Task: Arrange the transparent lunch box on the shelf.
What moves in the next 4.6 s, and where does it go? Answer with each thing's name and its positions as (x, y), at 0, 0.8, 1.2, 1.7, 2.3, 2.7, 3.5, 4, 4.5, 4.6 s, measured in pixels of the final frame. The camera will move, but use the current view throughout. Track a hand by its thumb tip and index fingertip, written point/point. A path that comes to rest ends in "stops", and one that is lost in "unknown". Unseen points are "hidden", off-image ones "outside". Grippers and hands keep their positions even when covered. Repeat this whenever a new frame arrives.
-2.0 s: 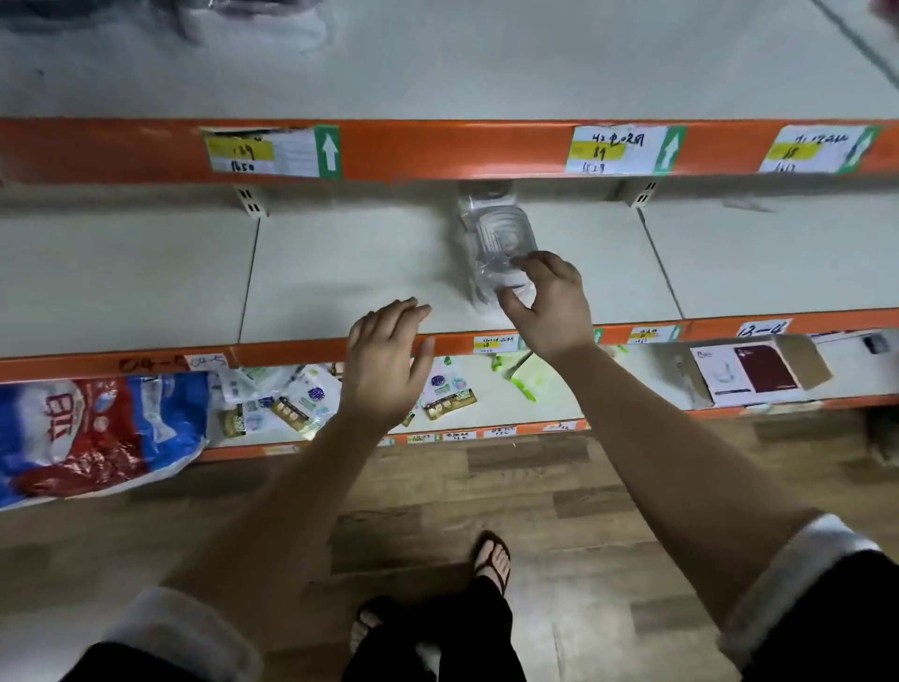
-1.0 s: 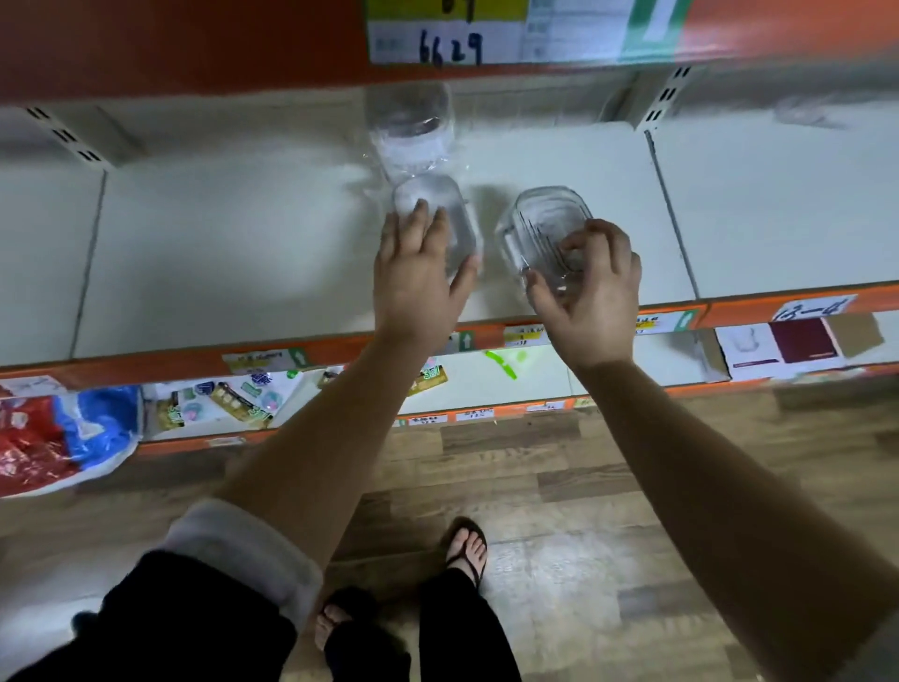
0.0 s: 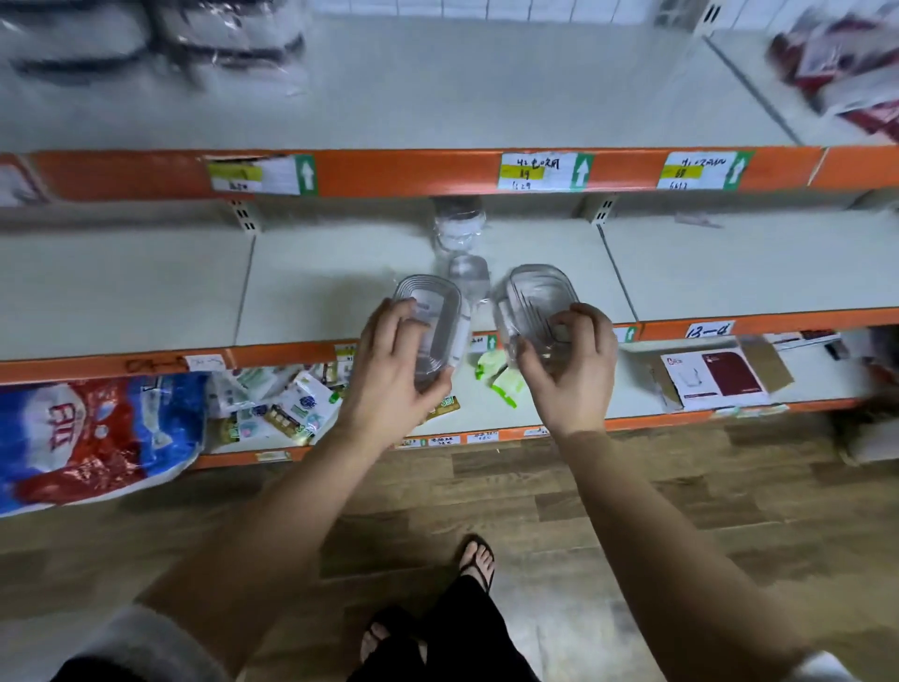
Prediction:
small clear lunch box: (538, 309) (487, 104) (510, 73) (512, 76) (510, 78) (485, 86) (361, 49) (368, 42) stops
small clear lunch box: (428, 323) (345, 106) (384, 57) (398, 20) outside outside stops
left hand: (447, 367)/(421, 336) (369, 166)/(335, 86) (402, 110)/(393, 47) (412, 41)/(395, 14) (378, 14)/outside (382, 75)/(374, 56) (323, 66)/(322, 92) (325, 60)/(322, 92) (333, 197)/(334, 197) (341, 243)/(344, 239)
right hand: (523, 341)/(550, 331) (506, 118)/(509, 96) (527, 81)/(540, 75) (513, 89)/(536, 66) (512, 85)/(531, 59) (494, 94)/(502, 68) (362, 52)/(362, 24) (390, 49)/(398, 20) (472, 164)/(472, 151) (469, 218)/(471, 207)

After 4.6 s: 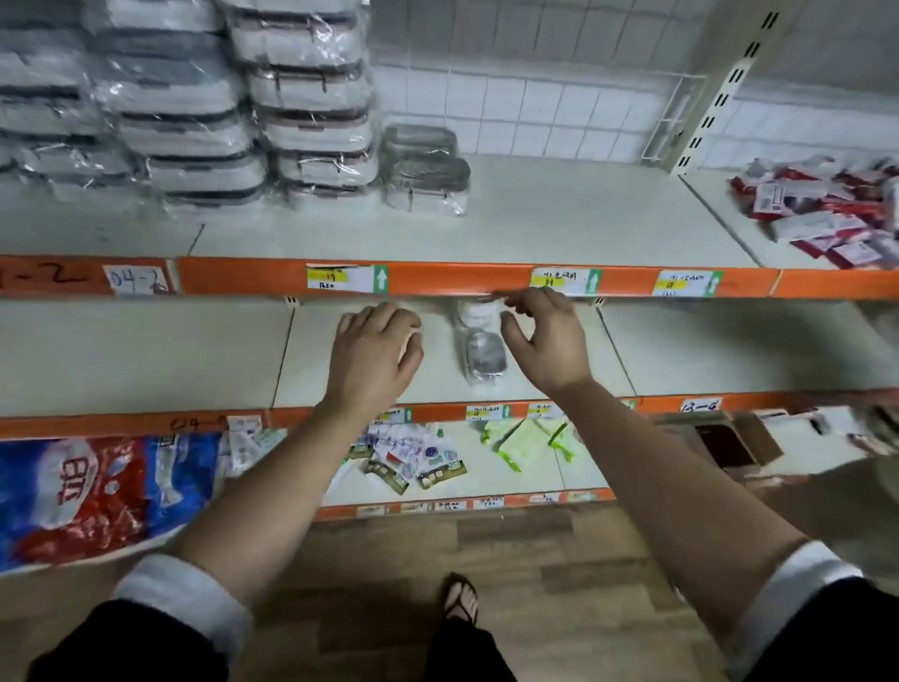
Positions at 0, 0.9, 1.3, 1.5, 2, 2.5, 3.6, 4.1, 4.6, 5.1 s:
small clear lunch box: (483, 354) (485, 353) (515, 362) (525, 362) (539, 363) (548, 397) (541, 226) (533, 205) stops
small clear lunch box: hidden (479, 292) (484, 288) (483, 284) (479, 324) (459, 380) (440, 232) (461, 129) (440, 117) (424, 115)
left hand: (412, 336)/(410, 330) (452, 378)/(451, 365) (501, 309)/(486, 284) (501, 299)/(480, 280) (489, 345)/(475, 338) (477, 409)/(456, 398) (465, 261)/(424, 230) (480, 161)/(453, 109) (451, 139)/(452, 98) (449, 147)/(448, 117)
right hand: (509, 318)/(510, 310) (469, 373)/(482, 354) (507, 383)/(521, 367) (515, 383)/(528, 367) (531, 382)/(544, 370) (532, 415)/(551, 401) (561, 253)/(552, 230) (541, 213)/(544, 216) (535, 217)/(542, 214) (524, 221)/(540, 201)

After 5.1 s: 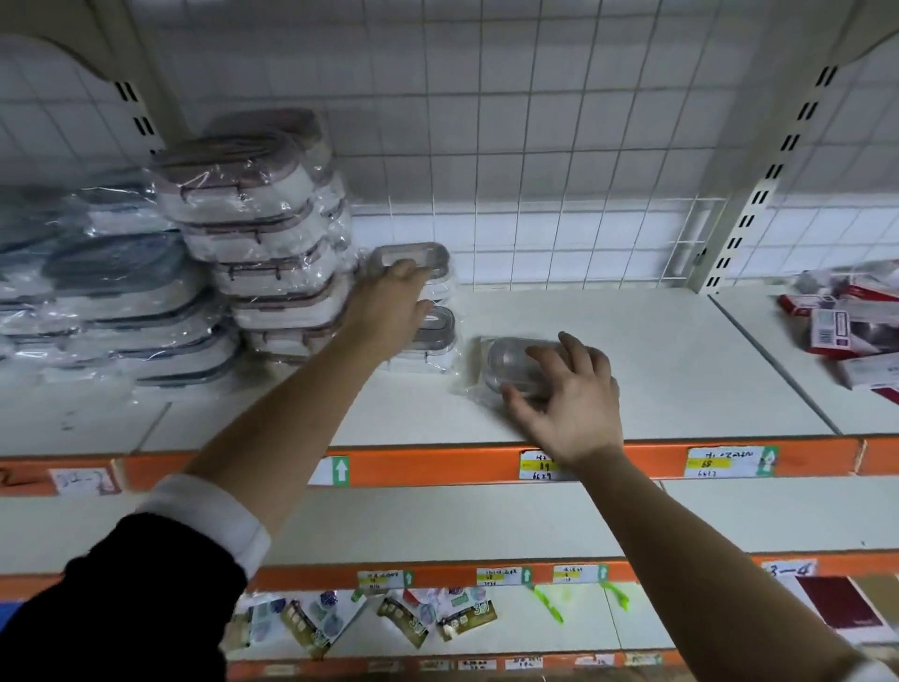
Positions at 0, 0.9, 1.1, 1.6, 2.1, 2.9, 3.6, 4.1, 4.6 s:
small clear lunch box: (517, 371) (420, 319) (397, 312) (399, 313) stops
small clear lunch box: (487, 435) (487, 435) (487, 435) (487, 435) (487, 435) (487, 435) (488, 432) (570, 482) (578, 516)
small clear lunch box: (476, 474) (476, 474) (476, 474) (476, 474) (476, 474) (476, 474) (476, 474) (492, 445) (491, 487)
left hand: (426, 302)/(426, 269) (375, 416)/(362, 423) (375, 416)/(362, 424) (377, 419)/(363, 424) (366, 552)/(371, 532) (442, 550)/(441, 531) (457, 525)/(458, 515) (505, 469)/(501, 435) (494, 500)/(479, 487)
right hand: (509, 388)/(531, 356) (404, 339)/(434, 311) (384, 331)/(409, 306) (395, 325)/(415, 295) (475, 504)/(486, 488) (492, 513)/(504, 482) (484, 445)/(502, 423) (569, 501)/(582, 485) (575, 539)/(588, 522)

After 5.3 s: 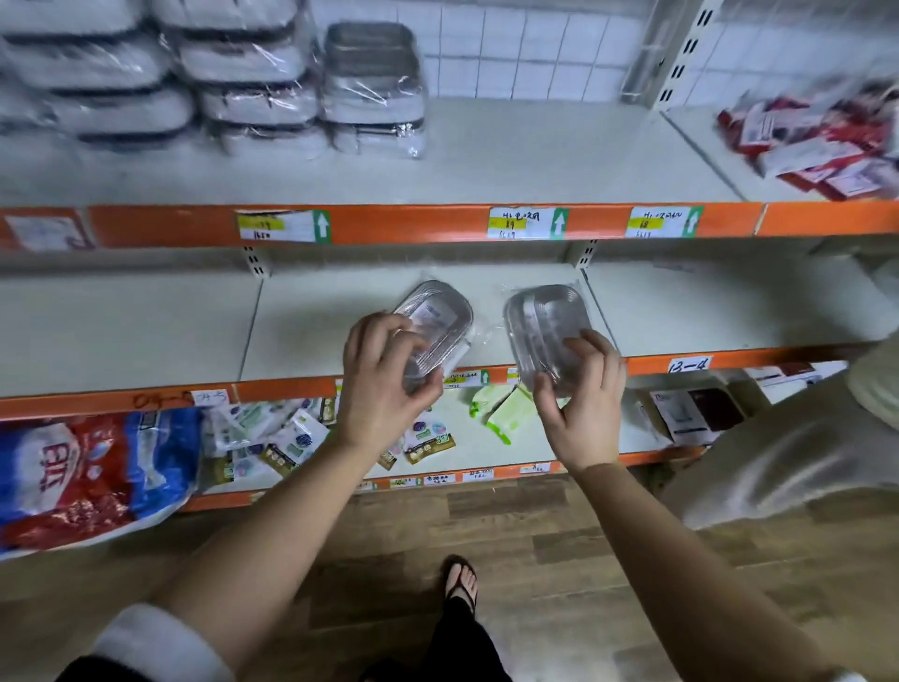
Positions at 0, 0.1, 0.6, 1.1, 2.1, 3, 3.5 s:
small clear lunch box: (549, 335) (554, 319) (508, 147) (494, 120) (488, 84) (506, 58) (360, 8)
small clear lunch box: (428, 330) (422, 301) (376, 168) (401, 121) outside outside outside
left hand: (437, 368)/(419, 351) (425, 344)/(408, 323) (382, 212)/(364, 157) (424, 178)/(390, 115) (387, 32)/outside (354, 161)/(342, 177) (344, 166)/(335, 180)
right hand: (543, 372)/(564, 346) (546, 355)/(572, 326) (518, 194)/(529, 163) (507, 172)/(505, 144) (477, 156)/(501, 135) (506, 105)/(532, 92) (364, 48)/(373, 23)

